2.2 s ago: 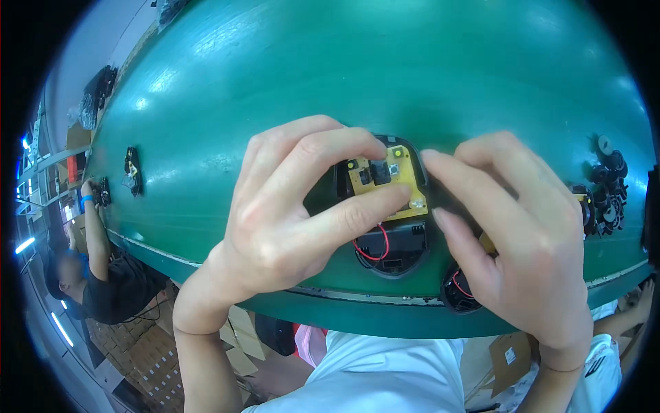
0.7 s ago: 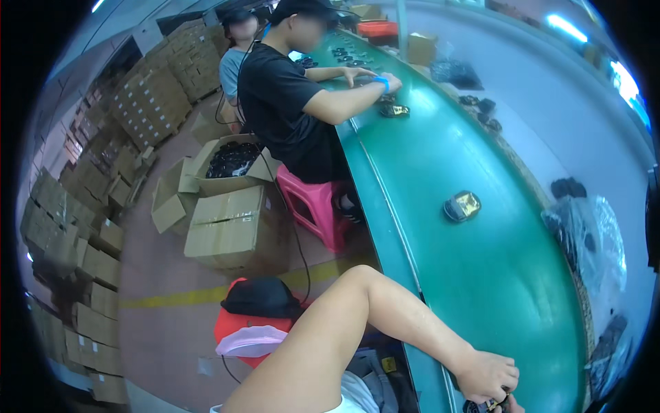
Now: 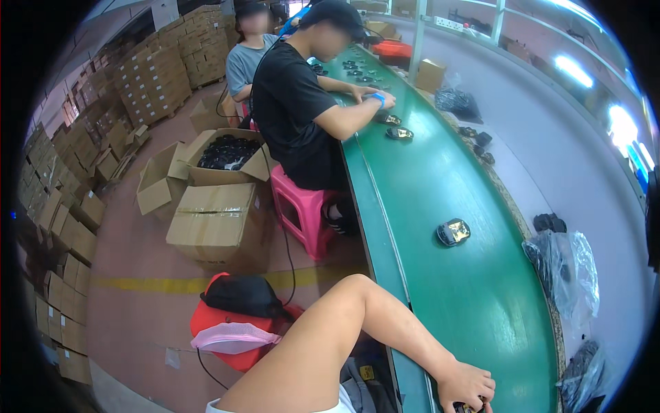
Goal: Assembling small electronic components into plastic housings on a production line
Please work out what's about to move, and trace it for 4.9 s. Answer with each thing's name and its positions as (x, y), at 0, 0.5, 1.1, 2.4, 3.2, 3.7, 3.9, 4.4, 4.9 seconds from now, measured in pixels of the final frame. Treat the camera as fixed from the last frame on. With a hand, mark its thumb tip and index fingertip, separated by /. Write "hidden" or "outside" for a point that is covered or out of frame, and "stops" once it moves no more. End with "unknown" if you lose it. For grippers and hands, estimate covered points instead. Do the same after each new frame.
black mouse base with yellow circuit board: (469, 408) (465, 411) outside outside outside stops
left hand: outside/(471, 412) outside outside outside (475, 408)/(486, 406) (474, 412)/(481, 408) (474, 412)/(481, 410) (471, 410)/(480, 409) outside/(483, 410)
right hand: outside/(489, 405) outside/(487, 408) outside/(487, 409) outside outside outside outside outside outside

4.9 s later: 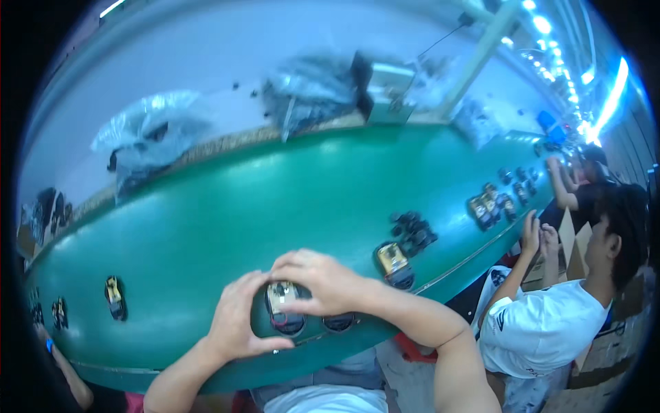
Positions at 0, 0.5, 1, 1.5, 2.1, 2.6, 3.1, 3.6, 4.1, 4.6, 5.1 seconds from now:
black mouse base with yellow circuit board: (286, 307) (286, 293) (300, 285) (318, 286) stops
left hand: (289, 338)/(266, 277) (270, 307)/(254, 262) (248, 331)/(246, 314) (288, 383)/(297, 354) (239, 397)/(255, 373) outside/(116, 411) unknown
right hand: (285, 309)/(274, 278) (287, 309)/(265, 272) (302, 314)/(285, 284) outside/(246, 405) outside (504, 389)/(507, 380) outside outside outside/(305, 412) (344, 405)/(342, 404) (317, 375)/(321, 371)

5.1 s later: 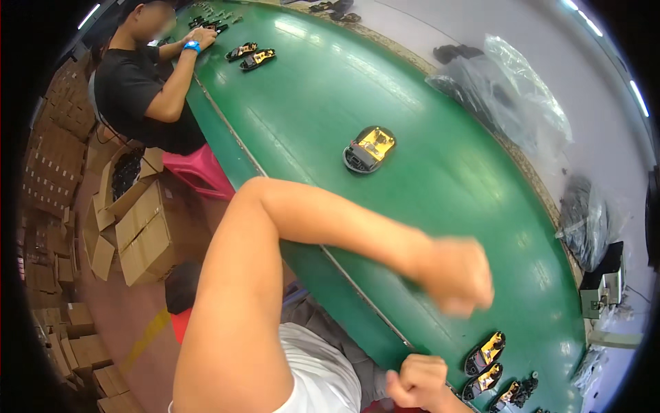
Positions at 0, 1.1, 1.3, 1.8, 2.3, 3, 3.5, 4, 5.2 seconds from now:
black mouse base with yellow circuit board: (369, 150) (453, 275) (456, 275) (456, 280) (455, 266) (451, 262) (443, 278) (438, 298) (428, 308)
pile of black scroll wheels: (525, 390) (525, 390) (537, 394) (547, 360) (513, 276) (464, 306) stops
black scroll wheel: hidden hidden hidden hidden hidden hidden hidden (455, 322) (443, 299)
left hand: (460, 312)/(458, 302) (421, 270)/(456, 255) (418, 268)/(453, 257) (426, 278)/(460, 264) (432, 272)/(463, 254) (447, 262)/(468, 246) (446, 252)/(458, 249) (432, 278)/(457, 274) (425, 289)/(437, 282)
right hand: (385, 383)/(392, 385) (517, 399)/(540, 400) (519, 385)/(543, 380) (541, 346)/(547, 337) (496, 278)/(506, 255) (383, 333)/(401, 317) (412, 356)/(419, 337) (448, 334)/(457, 314) (442, 306)/(452, 296)

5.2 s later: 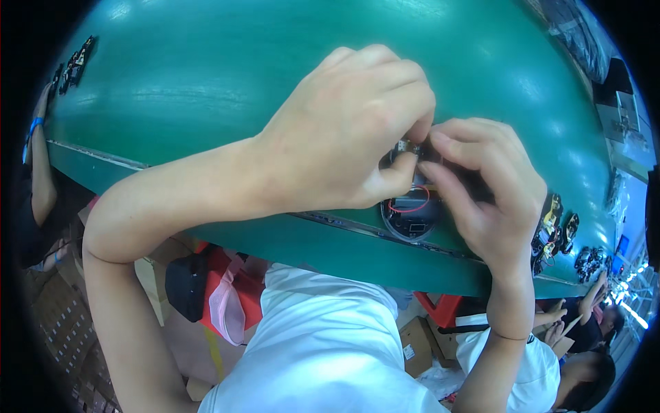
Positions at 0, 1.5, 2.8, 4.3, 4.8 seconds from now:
black mouse base with yellow circuit board: (550, 217) (550, 217) (550, 217) (562, 249) (571, 153)
black mouse base with yellow circuit board: (410, 189) (429, 201) (401, 34) (558, 223) (558, 223)
pile of black scroll wheels: (472, 184) (472, 184) (488, 176) hidden (468, 196)
left hand: (392, 146)/(405, 129) (410, 160)/(417, 140) (382, 3)/outside (537, 218)/(560, 239) (538, 148)/(549, 126)
right hand: (433, 163)/(444, 142) (448, 166)/(453, 146) (440, 178)/(455, 139) (401, 168)/(399, 156) (435, 173)/(437, 164)

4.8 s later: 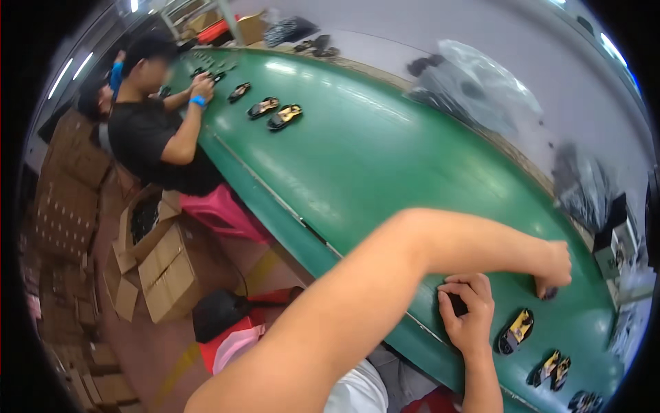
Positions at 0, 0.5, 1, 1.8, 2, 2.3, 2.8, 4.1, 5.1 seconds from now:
black mouse base with yellow circuit board: (550, 289) (370, 105) (253, 61) stops
pile of black scroll wheels: (456, 301) (458, 299) (455, 297) (461, 306) (464, 315) stops
black mouse base with yellow circuit board: (285, 117) (285, 117) (302, 127) (363, 168) (386, 192) (393, 199) (392, 211) (236, 60) (236, 60)
black mouse base with orange circuit board: (263, 107) (263, 107) (263, 107) (263, 107) (263, 107) (263, 107) (263, 107) (339, 158) (412, 246)
left hand: (534, 297)/(546, 279) (380, 122)/(371, 103) (313, 113)/(301, 102) (387, 222)/(402, 186) (377, 189)/(382, 161) (379, 191)/(387, 173) (389, 219)/(427, 191) (350, 171)/(345, 133) (397, 233)/(416, 217)
right hand: (443, 295)/(445, 289) (449, 292)/(451, 288) (451, 290)/(452, 287) (459, 297)/(466, 282) (463, 295)/(471, 278) (472, 302)/(481, 283) (475, 300)/(485, 279) (485, 299)/(494, 278) (514, 294)/(515, 284)

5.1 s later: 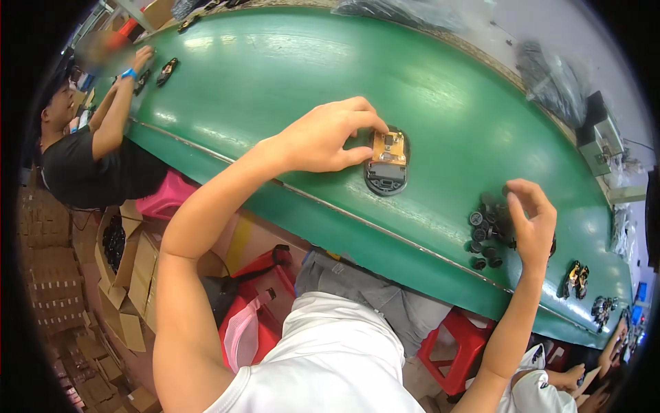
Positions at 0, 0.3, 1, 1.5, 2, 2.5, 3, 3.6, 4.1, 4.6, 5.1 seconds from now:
pile of black scroll wheels: (490, 229) (490, 229) (490, 229) (490, 229) (490, 229) (490, 229) (507, 230) (438, 187) (433, 199) (435, 212) (436, 209)
black mouse base with orange circuit board: (387, 161) (396, 168) (449, 185) (454, 186) (461, 190) (445, 149) (509, 145) hidden hidden hidden hidden
black scroll wheel: (508, 191) (504, 188) (464, 176) (461, 181) (460, 179) hidden hidden hidden hidden hidden hidden
left hand: (366, 153)/(382, 131) (391, 157)/(394, 139) (449, 188)/(449, 168) (447, 180)/(452, 171) (450, 181)/(455, 170) (419, 126)/(419, 115) (507, 148)/(500, 130) (381, 98)/(392, 83) (203, 96)/(197, 88) (203, 96)/(197, 87) (188, 80)/(174, 69)
right hand: (511, 198)/(510, 187) (508, 194)/(506, 180) (469, 185)/(466, 166) (463, 188)/(470, 175) (465, 191)/(467, 167) (483, 250)/(503, 201) (475, 238)/(485, 204) (447, 191)/(441, 177) (448, 193)/(443, 175) (449, 202)/(442, 184) (452, 204)/(446, 183)

